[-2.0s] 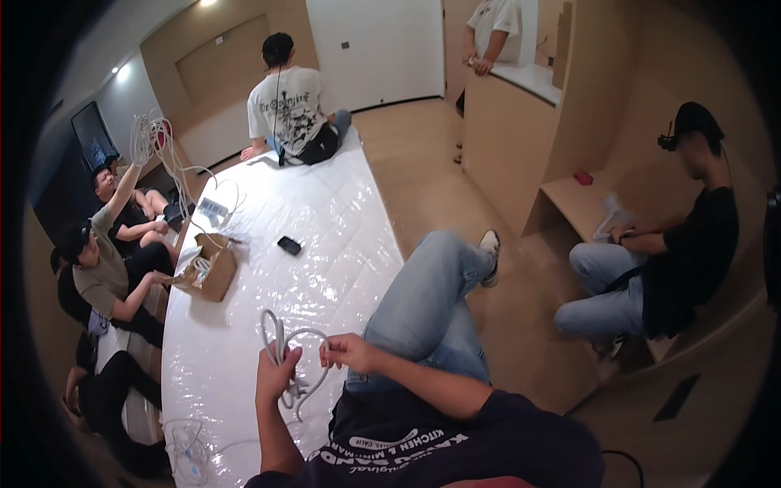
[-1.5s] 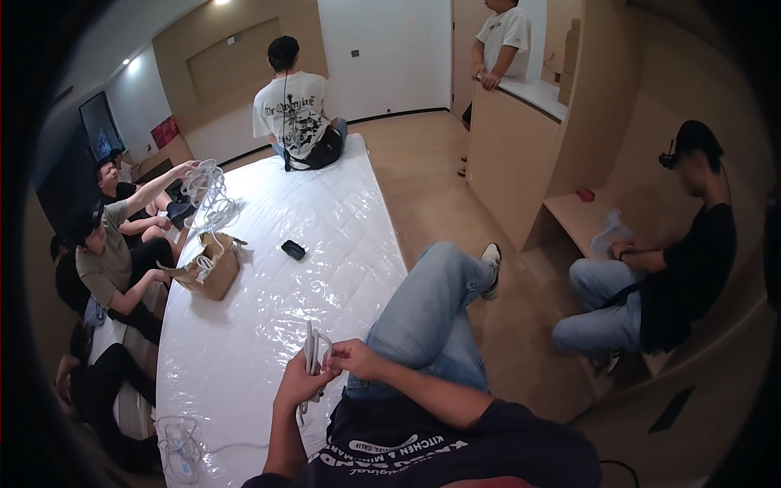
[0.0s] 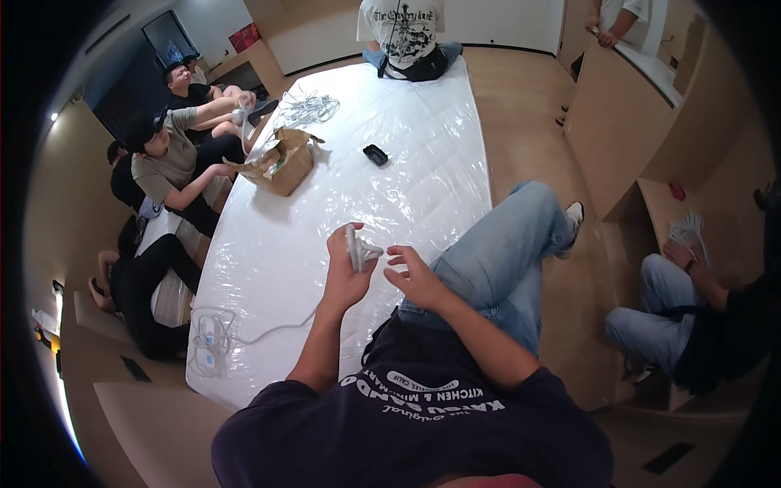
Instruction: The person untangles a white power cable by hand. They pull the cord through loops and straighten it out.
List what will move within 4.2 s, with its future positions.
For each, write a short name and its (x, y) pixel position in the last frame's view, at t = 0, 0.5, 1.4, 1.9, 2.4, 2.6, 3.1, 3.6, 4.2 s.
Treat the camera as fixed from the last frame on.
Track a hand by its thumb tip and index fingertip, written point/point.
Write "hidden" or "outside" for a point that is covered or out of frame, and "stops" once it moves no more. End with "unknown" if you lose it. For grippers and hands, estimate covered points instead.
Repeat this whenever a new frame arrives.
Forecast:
white power strip cable: (360, 250) (339, 264) (333, 259) (300, 260) (346, 287) (382, 302) (349, 291) (349, 274) (391, 277)
left hand: (371, 250)/(364, 240) (321, 246)/(328, 260) (304, 229)/(315, 244) (263, 238)/(273, 257) (361, 275)/(358, 289) (401, 307)/(389, 302) (364, 303)/(367, 296) (368, 279)/(359, 277) (411, 300)/(396, 276)
right hand: (386, 273)/(390, 251) (381, 303)/(373, 268) (404, 257)/(404, 272) (383, 290)/(391, 301) (387, 300)/(382, 298) (387, 304)/(381, 300) (385, 289)/(381, 287) (414, 248)/(405, 255) (406, 271)/(395, 281)

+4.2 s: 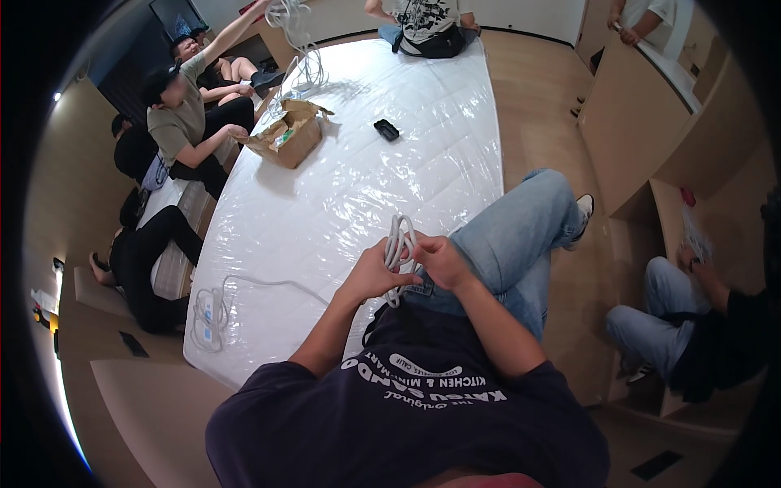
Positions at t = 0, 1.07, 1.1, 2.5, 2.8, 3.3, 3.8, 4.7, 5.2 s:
white power strip cable: (398, 254) (348, 232) (348, 232) (368, 268) (375, 270) (388, 273) (383, 271) (343, 250) (373, 237)
left hand: (417, 279)/(402, 254) (368, 220)/(355, 221) (369, 221)/(355, 221) (386, 279)/(380, 273) (392, 275)/(386, 271) (399, 285)/(400, 275) (391, 292)/(398, 272) (357, 260)/(347, 248) (389, 240)/(379, 237)
right hand: (415, 248)/(403, 259) (389, 272)/(382, 242) (389, 271)/(383, 241) (390, 273)/(384, 267) (392, 275)/(393, 269) (393, 270)/(397, 257) (396, 271)/(391, 260) (418, 231)/(412, 245) (398, 252)/(390, 246)

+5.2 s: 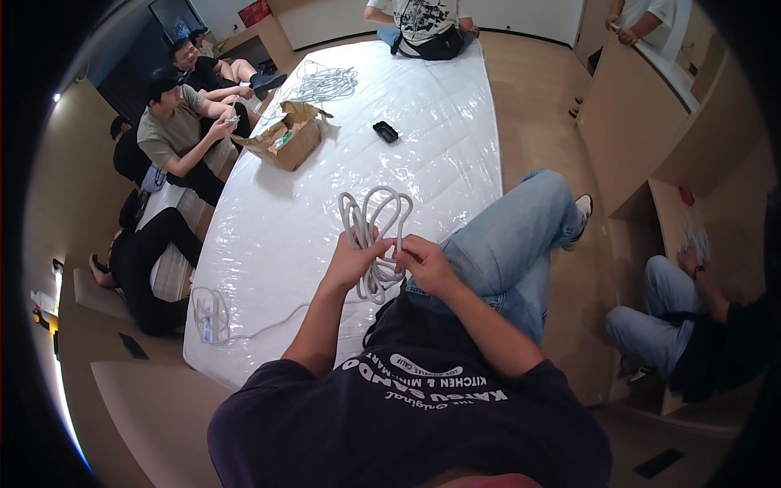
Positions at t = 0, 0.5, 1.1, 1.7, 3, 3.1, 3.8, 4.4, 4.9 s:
white power strip cable: (372, 240) (389, 246) (371, 231) (330, 236) (348, 251) (362, 256) (374, 258) (372, 259) (379, 269)
left hand: (388, 242)/(379, 239) (409, 249)/(403, 232) (392, 234)/(383, 230) (304, 212)/(309, 213) (365, 255)/(363, 246) (379, 264)/(382, 251) (389, 269)/(392, 261) (362, 253)/(368, 256) (359, 257)/(376, 265)
right hand: (397, 255)/(389, 249) (403, 260)/(394, 241) (399, 266)/(401, 226) (386, 294)/(374, 289) (385, 281)/(394, 274) (388, 268)/(395, 262) (402, 247)/(403, 244) (415, 238)/(411, 242) (421, 233)/(417, 237)

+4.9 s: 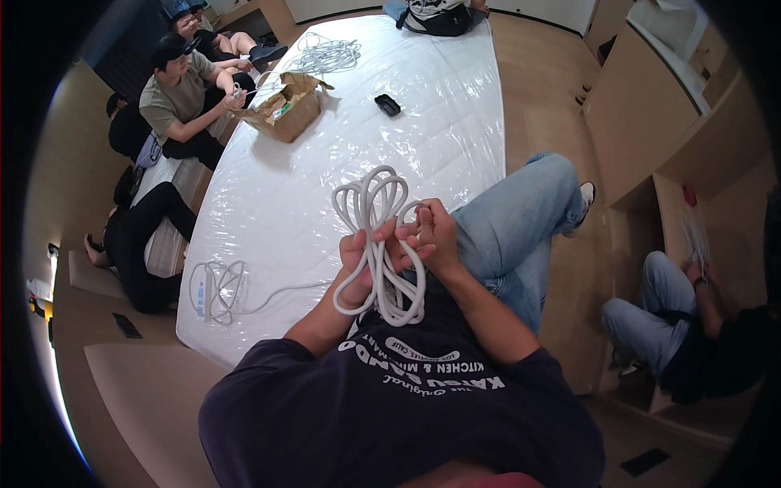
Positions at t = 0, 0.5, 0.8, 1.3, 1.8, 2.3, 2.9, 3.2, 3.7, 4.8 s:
white power strip cable: (377, 244) (381, 240) (373, 239) (346, 224) (361, 215) (396, 212) (378, 198) (359, 205) (380, 205) (381, 210)
left hand: (357, 231)/(374, 241) (383, 221)/(388, 228) (379, 227)/(390, 224) (331, 223)/(364, 195) (374, 211)/(369, 218) (409, 244)/(395, 212) (394, 218)/(386, 212) (383, 212)/(378, 195) (400, 222)/(392, 194) (403, 229)/(389, 195)
right hand: (421, 208)/(417, 212) (437, 199)/(432, 210) (421, 205)/(417, 217) (406, 214)/(390, 224) (414, 213)/(405, 212) (407, 221)/(403, 215) (393, 225)/(396, 207) (383, 240)/(380, 214) (385, 247)/(382, 223) (386, 245)/(383, 224)

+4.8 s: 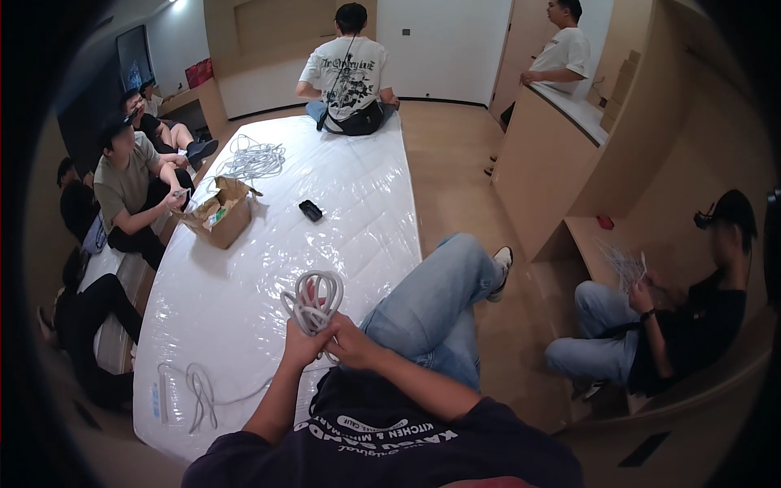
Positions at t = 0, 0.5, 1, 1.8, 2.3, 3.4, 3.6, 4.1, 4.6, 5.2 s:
white power strip cable: (314, 310) (288, 313) (258, 316) (302, 321) (317, 320) (302, 313) (299, 307) (295, 311) (336, 321) (342, 319)
left hand: (335, 324)/(319, 295) (312, 306)/(301, 299) (237, 298)/(246, 296) (310, 331)/(305, 330) (328, 344)/(320, 320) (312, 327)/(300, 302) (311, 317)/(303, 306) (307, 313)/(299, 305) (347, 341)/(335, 305) (358, 346)/(346, 308)
right hand: (323, 340)/(317, 323) (320, 339)/(321, 303) (315, 360)/(312, 362) (322, 336)/(314, 326) (319, 350)/(320, 341) (340, 310)/(333, 317) (352, 301)/(343, 309) (349, 311)/(340, 308) (357, 300)/(351, 302) (346, 308)/(351, 307)

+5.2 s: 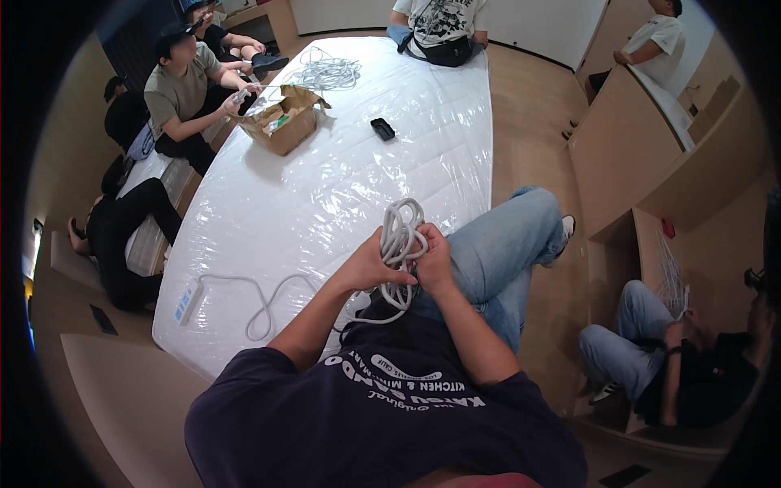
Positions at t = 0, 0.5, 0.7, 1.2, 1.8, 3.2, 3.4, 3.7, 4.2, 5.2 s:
white power strip cable: (400, 248) (359, 218) (360, 223) (371, 221) (370, 220) (316, 213) (294, 208) (261, 221) (325, 234) (372, 253)
left hand: (411, 279)/(407, 237) (376, 223)/(368, 209) (374, 229)/(367, 212) (385, 246)/(373, 215) (394, 237)/(381, 225) (321, 195)/(327, 203) (280, 183)/(292, 188) (239, 212)/(254, 196) (335, 238)/(337, 234) (381, 271)/(383, 253)
right hand: (407, 237)/(412, 237) (394, 244)/(396, 239) (385, 252)/(385, 252) (393, 249)/(395, 251) (383, 259)/(389, 238) (375, 272)/(384, 236) (378, 268)/(376, 263) (380, 279)/(381, 287) (374, 268)/(374, 268) (386, 250)/(392, 248)

